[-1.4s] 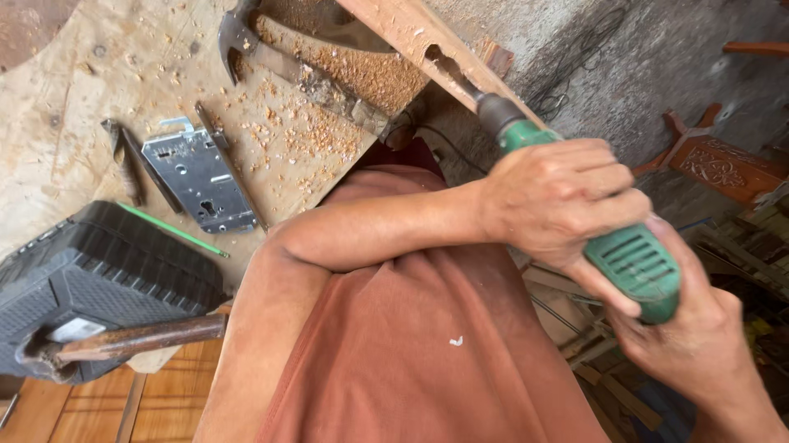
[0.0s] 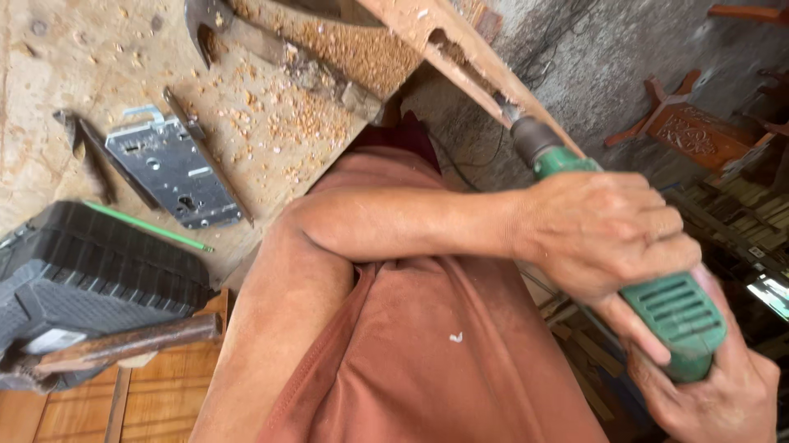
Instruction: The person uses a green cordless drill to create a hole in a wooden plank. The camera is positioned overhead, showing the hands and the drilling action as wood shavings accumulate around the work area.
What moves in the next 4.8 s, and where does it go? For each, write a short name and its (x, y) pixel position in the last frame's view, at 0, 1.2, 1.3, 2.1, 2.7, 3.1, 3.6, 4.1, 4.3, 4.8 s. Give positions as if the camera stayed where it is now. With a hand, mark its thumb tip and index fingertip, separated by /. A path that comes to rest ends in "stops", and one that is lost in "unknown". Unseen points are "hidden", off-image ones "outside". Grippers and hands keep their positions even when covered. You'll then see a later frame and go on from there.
green electric drill: (610, 228) (606, 226) (604, 222) (593, 232) (596, 206) (603, 210) (600, 226) (599, 228) (588, 215) (596, 230)
left hand: (657, 365)/(666, 258) (647, 343)/(660, 244) (643, 342)/(662, 242) (644, 333)/(648, 250) (652, 331)/(661, 238) (648, 322)/(658, 231) (661, 347)/(670, 244) (646, 341)/(650, 241) (641, 329)/(646, 238) (644, 340)/(646, 244)
right hand: (631, 338)/(685, 268) (622, 298)/(680, 241) (619, 299)/(675, 242) (609, 302)/(670, 247) (614, 295)/(670, 239) (618, 287)/(674, 237) (618, 310)/(669, 248) (619, 303)/(671, 244) (617, 299)/(667, 236) (619, 308)/(672, 244)

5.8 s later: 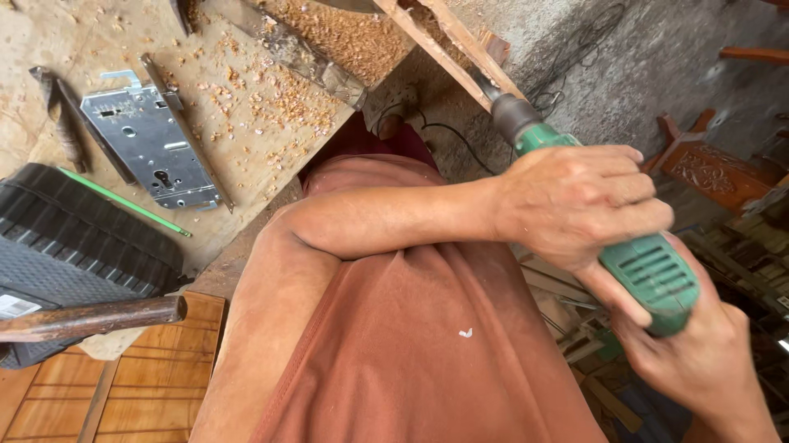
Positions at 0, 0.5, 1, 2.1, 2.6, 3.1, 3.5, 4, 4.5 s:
green electric drill: (588, 206) (600, 217) (570, 177) (566, 182) (581, 192) (588, 212) (597, 226) (577, 196) (577, 185)
left hand: (639, 323)/(643, 219) (652, 346)/(653, 231) (619, 292)/(627, 189) (610, 301)/(610, 200) (615, 314)/(625, 210) (613, 327)/(625, 229) (635, 355)/(647, 237) (631, 324)/(638, 219) (628, 310)/(641, 206)
right hand: (616, 301)/(667, 231) (620, 317)/(677, 242) (590, 261)/(640, 203) (601, 279)/(649, 214) (606, 299)/(657, 223) (618, 304)/(658, 241) (617, 319)/(661, 247) (608, 287)/(654, 223) (608, 278)/(657, 217)

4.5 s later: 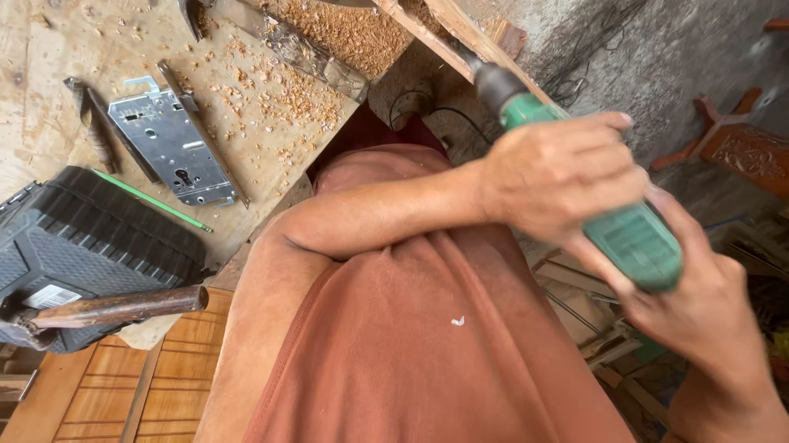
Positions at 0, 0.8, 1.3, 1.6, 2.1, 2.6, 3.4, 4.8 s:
green electric drill: (571, 169) (571, 179) (578, 186) (563, 185) (564, 158) (580, 175) (567, 186) (574, 187)
left hand: (625, 295)/(633, 185) (619, 296)/(630, 189) (631, 318)/(650, 203) (593, 283)/(598, 186) (616, 292)/(614, 187) (612, 306)/(615, 200) (622, 294)/(620, 191) (630, 312)/(618, 192)
right hand: (612, 265)/(659, 197) (612, 272)/(669, 201) (607, 260)/(652, 198) (604, 275)/(645, 211) (608, 272)/(653, 201) (627, 292)/(665, 219) (612, 281)/(656, 205) (623, 291)/(676, 204)

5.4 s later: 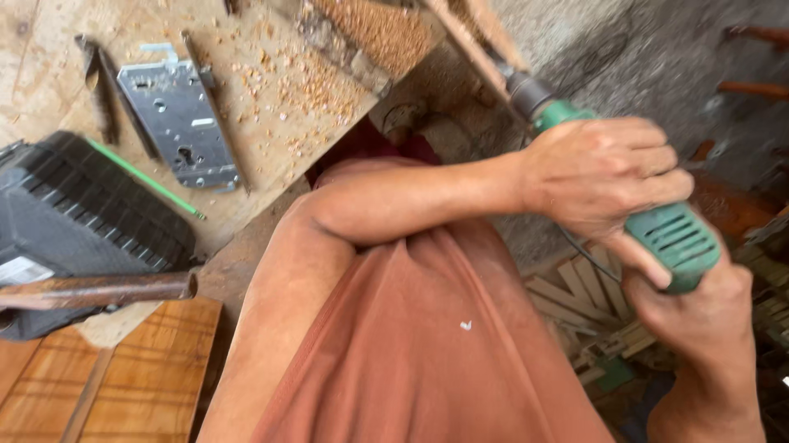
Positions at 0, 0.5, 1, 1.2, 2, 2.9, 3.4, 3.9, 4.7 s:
green electric drill: (609, 172) (596, 173) (588, 219) (577, 252) (491, 271) (496, 199) (544, 214) (557, 234) (548, 216)
left hand: (660, 284)/(662, 185) (651, 296)/(654, 200) (631, 324)/(649, 228) (612, 368)/(645, 273) (535, 356)/(535, 292) (486, 111)/(478, 71) (458, 44)/(466, 3) (588, 228)/(644, 238) (569, 283)/(598, 194)
right hand: (625, 250)/(664, 208) (613, 263)/(652, 212) (610, 314)/(651, 256) (578, 348)/(620, 293) (481, 352)/(494, 329) (516, 245)/(539, 196) (556, 268)/(582, 228) (530, 333)/(548, 300) (541, 307)/(588, 263)

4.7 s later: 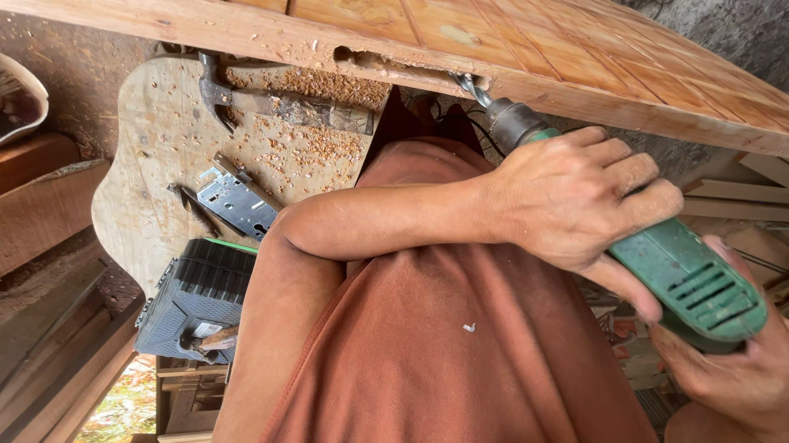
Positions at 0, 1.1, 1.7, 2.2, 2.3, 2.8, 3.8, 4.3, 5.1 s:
green electric drill: (613, 215) (579, 191) (583, 174) (581, 178) (582, 179) (582, 174) (647, 191) (603, 156) (595, 179)
left hand: (640, 317)/(653, 195) (612, 285)/(610, 172) (602, 263)/(601, 161) (612, 271)/(611, 158) (621, 274)/(613, 158) (625, 300)/(594, 174) (646, 342)/(626, 194) (664, 297)/(642, 164) (669, 302)/(637, 179)
right hand: (648, 314)/(705, 246) (636, 286)/(685, 220) (629, 259)/(679, 197) (640, 255)/(689, 198) (650, 256)/(700, 200) (658, 291)/(704, 198) (760, 340)/(757, 245) (676, 279)/(731, 174) (668, 274)/(712, 183)

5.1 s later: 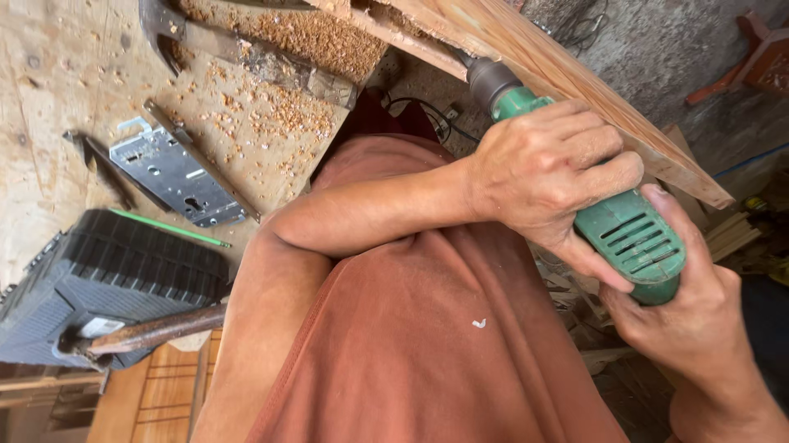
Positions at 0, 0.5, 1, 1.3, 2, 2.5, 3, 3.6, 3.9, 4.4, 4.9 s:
green electric drill: (570, 175) (560, 163) (551, 162) (553, 174) (571, 168) (588, 172) (567, 167) (561, 166) (555, 156) (560, 141) (556, 160)
left hand: (622, 291)/(622, 176) (602, 291)/(596, 170) (602, 286)/(593, 169) (606, 293)/(598, 171) (610, 284)/(609, 172) (643, 288)/(644, 171) (630, 278)/(628, 170) (619, 262)/(619, 170) (620, 257)/(617, 159) (615, 250)/(617, 132) (569, 237)/(578, 94)
right hand: (604, 270)/(661, 193) (598, 281)/(660, 185) (588, 267)/(632, 195) (599, 273)/(647, 195) (606, 272)/(659, 193) (611, 261)/(664, 182) (586, 252)/(625, 197) (578, 250)/(621, 200) (570, 236)/(617, 183) (586, 244)/(650, 177) (597, 238)/(656, 147)

